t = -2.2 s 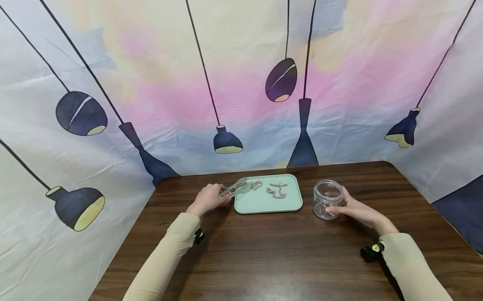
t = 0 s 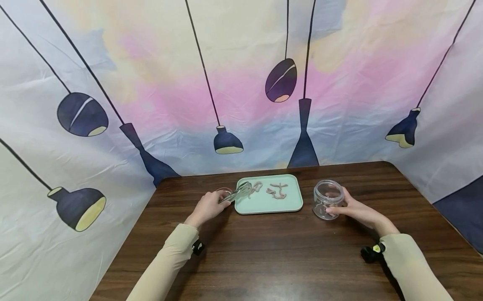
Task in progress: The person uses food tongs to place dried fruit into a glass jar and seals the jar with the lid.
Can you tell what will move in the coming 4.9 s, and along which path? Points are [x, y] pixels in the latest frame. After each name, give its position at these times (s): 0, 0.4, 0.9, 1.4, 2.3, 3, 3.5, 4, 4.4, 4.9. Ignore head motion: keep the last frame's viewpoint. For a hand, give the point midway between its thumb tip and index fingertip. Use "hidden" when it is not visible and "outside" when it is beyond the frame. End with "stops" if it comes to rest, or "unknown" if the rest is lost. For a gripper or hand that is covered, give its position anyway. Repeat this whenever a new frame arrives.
metal food tongs: [235, 195] [238, 195] [242, 196] [242, 189] [267, 169] [303, 173] [305, 184] stops
pinkish dried fruit strip: [251, 192] [251, 191] [255, 191] [256, 183] [284, 163] [322, 168] [325, 180] [325, 182] [326, 182] hidden
left hand: [225, 199] [227, 201] [228, 203] [229, 197] [255, 177] [285, 182] [289, 191] [290, 193] stops

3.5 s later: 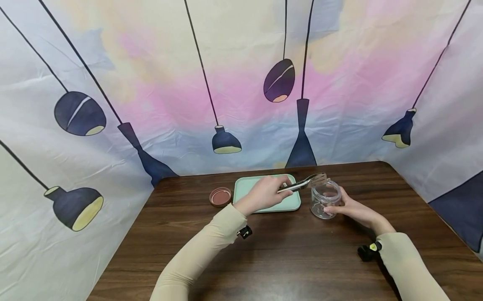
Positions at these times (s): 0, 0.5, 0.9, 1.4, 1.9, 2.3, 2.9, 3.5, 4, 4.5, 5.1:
metal food tongs: [303, 184] [303, 186] [304, 185] [305, 187] [290, 185] [271, 185] [262, 192] [262, 199] stops
left hand: [287, 191] [288, 192] [289, 192] [290, 193] [276, 191] [257, 190] [248, 198] [248, 205] [251, 205] stops

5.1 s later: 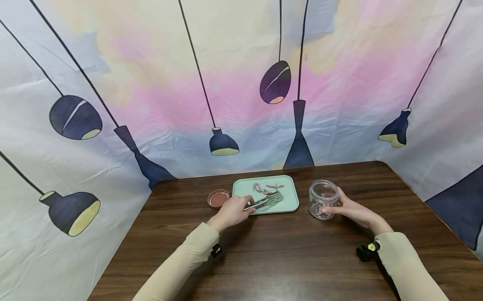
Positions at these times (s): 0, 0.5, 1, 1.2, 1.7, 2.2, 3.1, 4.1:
metal food tongs: [261, 202] [259, 189] [254, 169] [260, 167] [279, 164] [291, 170] [302, 184] [304, 185]
pinkish dried fruit strip: [275, 198] [274, 183] [270, 161] [276, 160] [299, 154] [312, 164] [323, 182] [323, 185]
left hand: [250, 208] [246, 195] [242, 179] [247, 176] [266, 171] [278, 177] [289, 189] [290, 190]

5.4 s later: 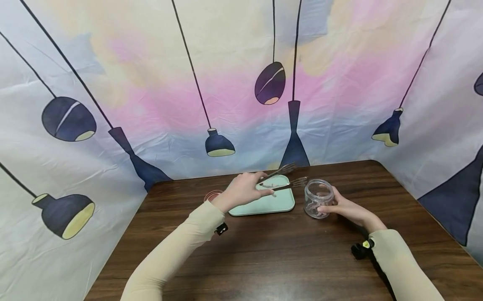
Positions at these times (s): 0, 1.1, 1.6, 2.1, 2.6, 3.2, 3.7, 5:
metal food tongs: [279, 180] [236, 181] [238, 189] [239, 191] [241, 191] [242, 191] [241, 190] [251, 163]
curled dried fruit strip: [254, 188] [254, 188] [254, 188] [254, 188] [257, 184] [258, 184] [258, 184] [275, 151]
left hand: [265, 184] [223, 186] [226, 195] [227, 197] [229, 198] [230, 198] [229, 196] [237, 171]

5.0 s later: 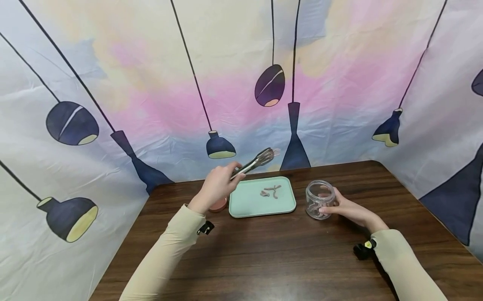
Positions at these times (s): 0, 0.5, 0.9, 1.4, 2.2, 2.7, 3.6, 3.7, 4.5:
metal food tongs: [251, 165] [274, 166] [290, 176] [295, 183] [297, 188] [296, 188] [297, 189] [297, 189] [291, 184]
curled dried fruit strip: [275, 152] [303, 157] [319, 171] [324, 181] [323, 187] [321, 190] [315, 208] stops
left hand: [238, 173] [261, 174] [275, 183] [282, 189] [283, 192] [280, 195] [284, 194] [284, 194] [274, 188]

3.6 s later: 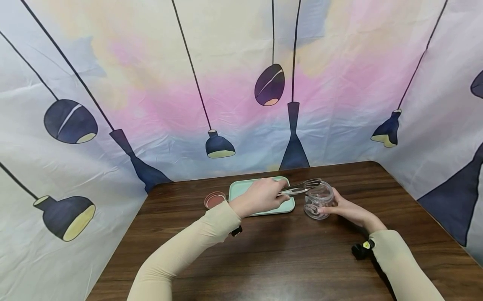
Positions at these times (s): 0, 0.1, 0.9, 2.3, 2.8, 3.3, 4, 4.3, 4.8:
metal food tongs: [297, 189] [297, 189] [290, 184] [254, 177] [252, 188] [251, 194] stops
left hand: [283, 194] [283, 194] [273, 188] [241, 183] [238, 194] [238, 200] stops

